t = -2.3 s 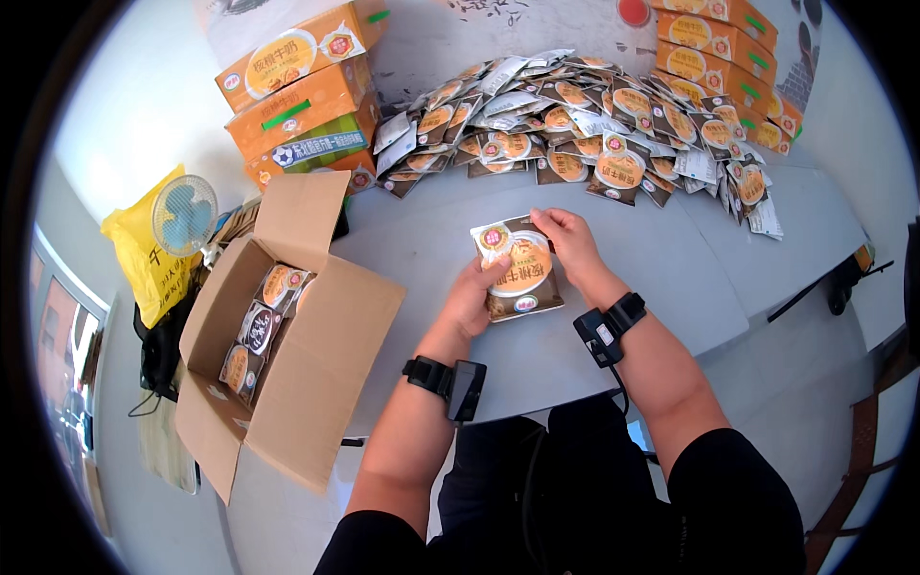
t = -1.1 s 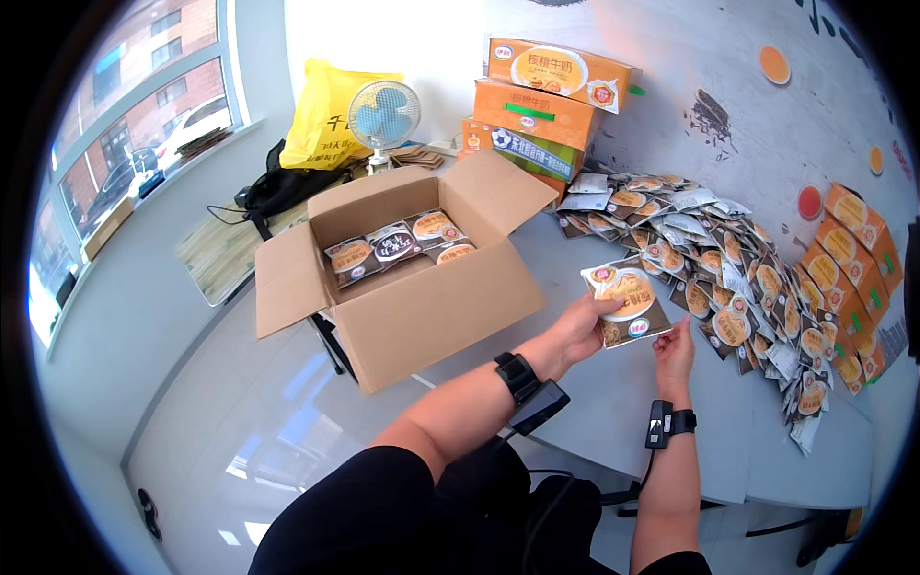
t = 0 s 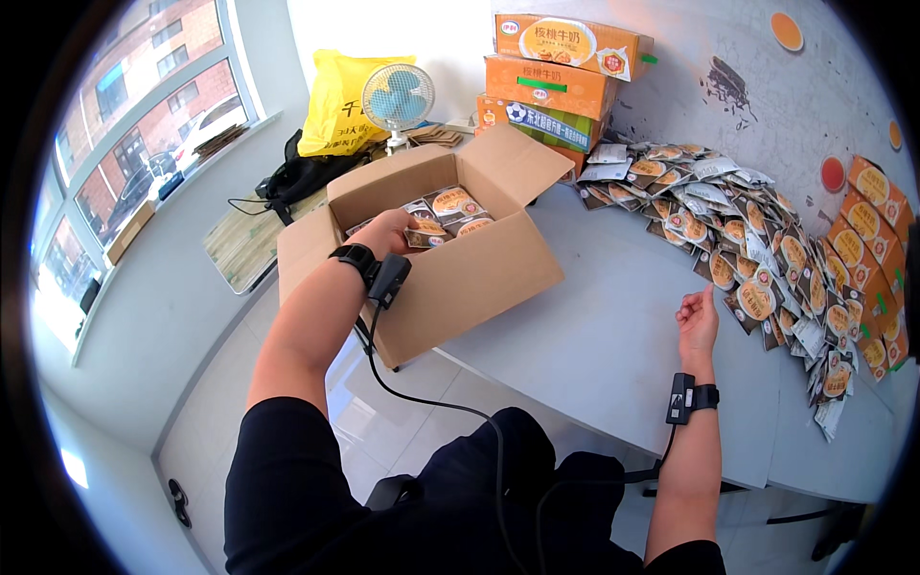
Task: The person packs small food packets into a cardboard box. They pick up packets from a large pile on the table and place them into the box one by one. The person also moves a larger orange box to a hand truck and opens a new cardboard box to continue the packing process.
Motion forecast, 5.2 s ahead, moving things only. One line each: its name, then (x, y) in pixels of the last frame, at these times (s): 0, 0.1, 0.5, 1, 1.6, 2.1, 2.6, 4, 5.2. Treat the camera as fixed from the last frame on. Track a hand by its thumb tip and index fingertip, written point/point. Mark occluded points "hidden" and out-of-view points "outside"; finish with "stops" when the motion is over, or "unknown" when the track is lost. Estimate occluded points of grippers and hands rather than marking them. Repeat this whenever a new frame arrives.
brown and orange walnut milk packet: (755, 299) (755, 299) (755, 299) (752, 299) (710, 294) (642, 289) (633, 274) (676, 311) (639, 267)
left hand: (418, 224)/(424, 224) (420, 228)/(425, 230) (429, 228)/(435, 235) (578, 213)/(591, 214) (642, 296)/(651, 308) (632, 273)/(644, 280) (633, 270)/(641, 269) (646, 276)/(667, 299) (634, 249)/(641, 250)
right hand: (714, 285)/(694, 302) (714, 286)/(694, 303) (719, 295)/(705, 304) (750, 314)/(752, 319) (718, 301)/(716, 302) (679, 285)/(668, 297) (665, 290)/(662, 305) (706, 290)/(698, 298) (717, 285)/(698, 297)

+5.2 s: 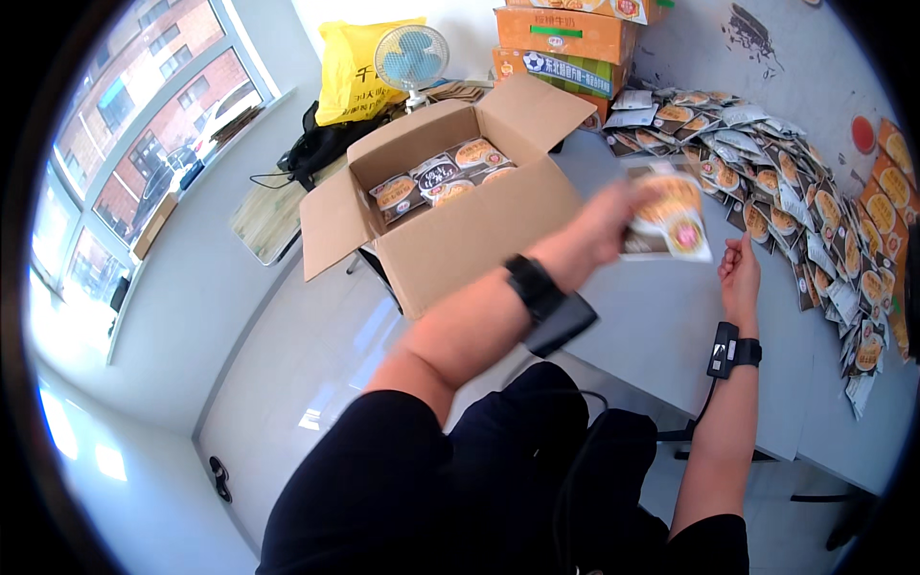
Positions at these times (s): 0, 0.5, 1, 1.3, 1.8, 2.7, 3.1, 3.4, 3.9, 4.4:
brown and orange walnut milk packet: (664, 210) (404, 184) hidden hidden hidden (408, 218) stops
brown and orange walnut milk packet: (804, 283) (804, 283) (804, 283) (804, 283) (807, 285) (783, 256) (702, 239) (699, 252) (694, 243) (693, 227)
left hand: (658, 190)/(666, 192) (402, 169)/(404, 172) (388, 219)/(408, 208) (442, 142)/(442, 144) (651, 210)/(661, 217) (678, 241)/(690, 252) (658, 204)/(684, 232) (668, 210)/(687, 235) (654, 211)/(674, 226) (656, 210)/(678, 221)
right hand: (748, 233)/(729, 245) (750, 233)/(735, 239) (751, 245)/(747, 248) (754, 245)/(746, 247) (803, 294)/(795, 284) (791, 265)/(783, 265) (739, 243)/(737, 257) (739, 241)/(727, 243) (747, 236)/(729, 253) (735, 237)/(727, 261)

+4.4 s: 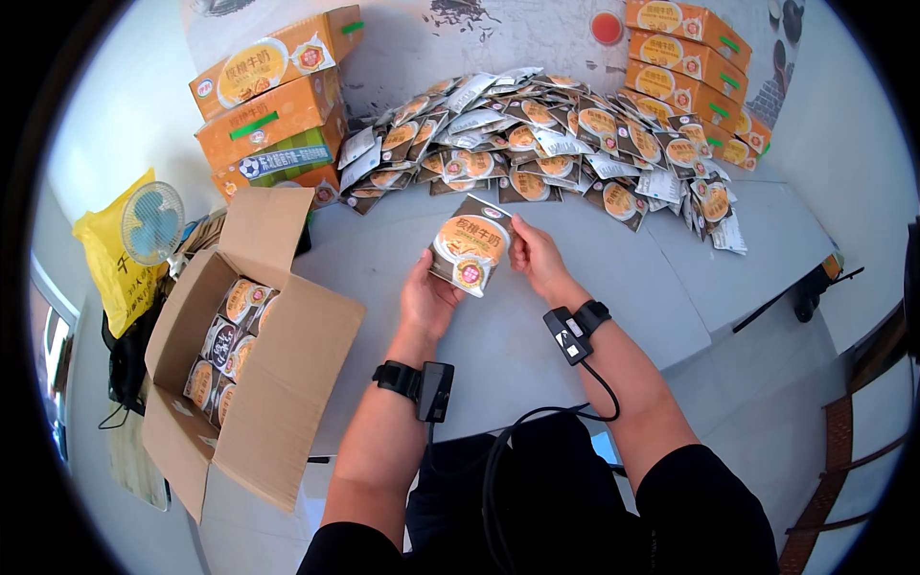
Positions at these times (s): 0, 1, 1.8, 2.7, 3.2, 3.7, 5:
brown and orange walnut milk packet: (470, 244) (460, 248) (223, 221) (234, 305) (240, 296) stops
left hand: (426, 250)/(454, 244) (460, 245)/(462, 238) (228, 215)/(237, 207) (218, 311)/(219, 306) (213, 220)/(215, 218) (402, 258)/(414, 250) (436, 261)/(451, 258)
right hand: (519, 219)/(524, 246) (502, 236)/(511, 255) (546, 207)/(540, 235) (532, 208)/(528, 233) (546, 207)/(538, 230) (569, 208)/(560, 226) (618, 196)/(617, 199)

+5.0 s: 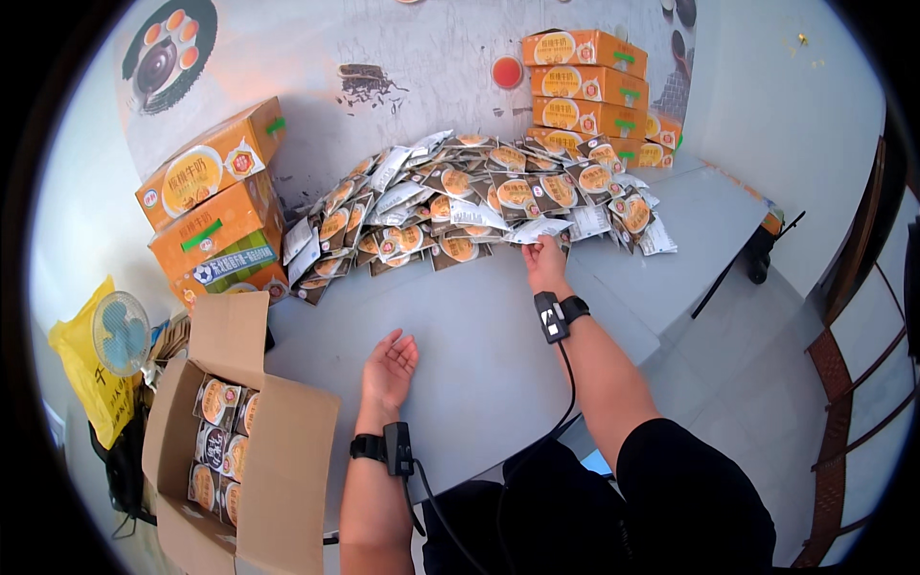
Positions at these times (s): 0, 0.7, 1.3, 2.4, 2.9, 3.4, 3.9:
brown and orange walnut milk packet: (538, 230) (402, 341) (397, 338) (417, 349) (428, 356) (425, 359) (436, 367)
left hand: (390, 337)/(402, 332) (377, 326)/(414, 318) (359, 328)/(397, 310) (367, 331)/(407, 332) (403, 345)/(426, 344) (400, 342)/(422, 341) (390, 332)/(422, 333)
right hand: (541, 236)/(542, 238) (434, 338)/(429, 349) (434, 327)/(444, 345) (438, 313)/(436, 322) (446, 293)/(447, 319) (435, 317)/(451, 326) (433, 316)/(447, 328)

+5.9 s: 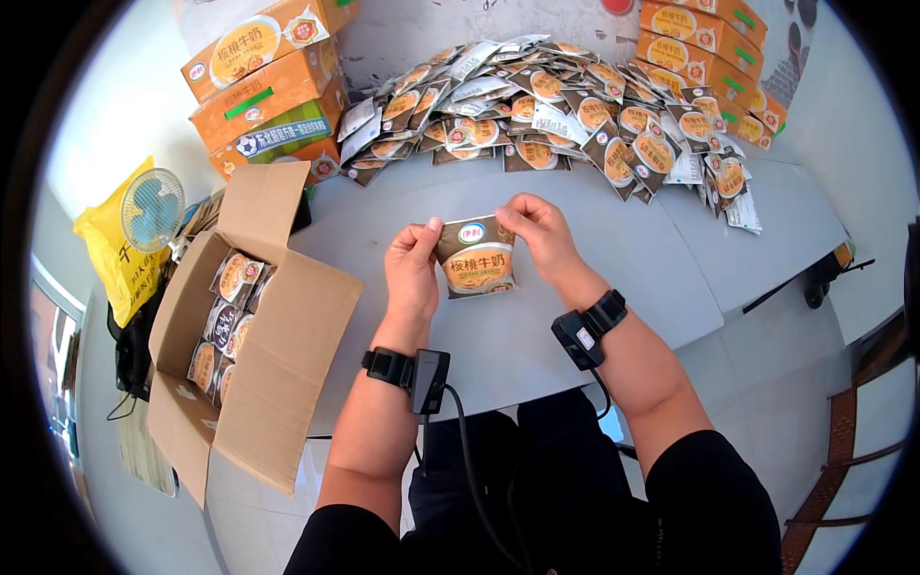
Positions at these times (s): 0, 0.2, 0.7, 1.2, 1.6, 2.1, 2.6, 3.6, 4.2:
brown and orange walnut milk packet: (476, 257) (480, 255) (440, 235) (447, 224) (445, 215) (444, 215) (450, 224) (467, 225) (221, 245)
left hand: (432, 221)/(432, 239) (455, 231)/(457, 234) (443, 235)/(446, 226) (429, 229)/(444, 223) (434, 228)/(441, 219) (433, 229)/(441, 219) (436, 235)/(445, 222) (451, 222)/(464, 210) (197, 245)/(209, 238)
right hand: (500, 212)/(506, 224) (508, 205)/(511, 218) (479, 216)/(478, 235) (497, 201)/(490, 223) (467, 242)/(474, 266) (467, 238)/(477, 263) (484, 209)/(473, 226) (532, 193)/(529, 225) (545, 177)/(536, 207)

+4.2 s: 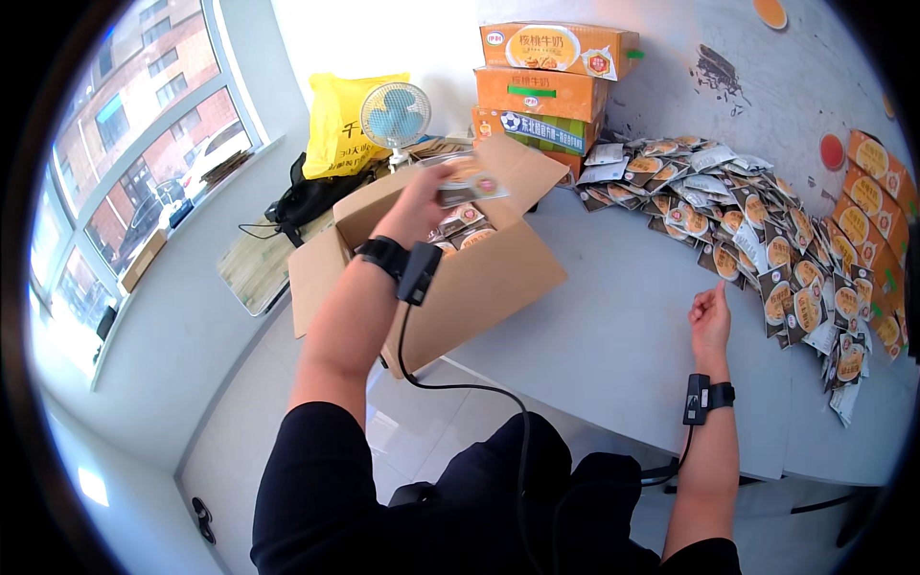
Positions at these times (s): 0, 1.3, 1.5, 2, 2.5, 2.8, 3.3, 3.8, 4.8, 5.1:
brown and orange walnut milk packet: (467, 180) hidden hidden (417, 231) stops
brown and orange walnut milk packet: (778, 305) (778, 305) (778, 305) (778, 310) (744, 281) (664, 287) (673, 318) (653, 331) (639, 284) (638, 264)
left hand: (450, 166)/(460, 168) (469, 154)/(478, 154) (561, 172)/(573, 173) (617, 279)/(630, 286) (631, 280)/(644, 291) (628, 260)/(658, 290) (654, 304)/(666, 315) (639, 282)/(652, 302) (643, 278)/(641, 266) (640, 248)/(645, 245)
right hand: (725, 282)/(708, 301) (773, 316)/(760, 309) (778, 327)/(767, 318) (776, 325)/(766, 318) (735, 294)/(735, 291) (675, 302)/(673, 286) (706, 281)/(684, 285) (682, 285)/(661, 295) (692, 285)/(684, 316) (719, 279)/(704, 307)

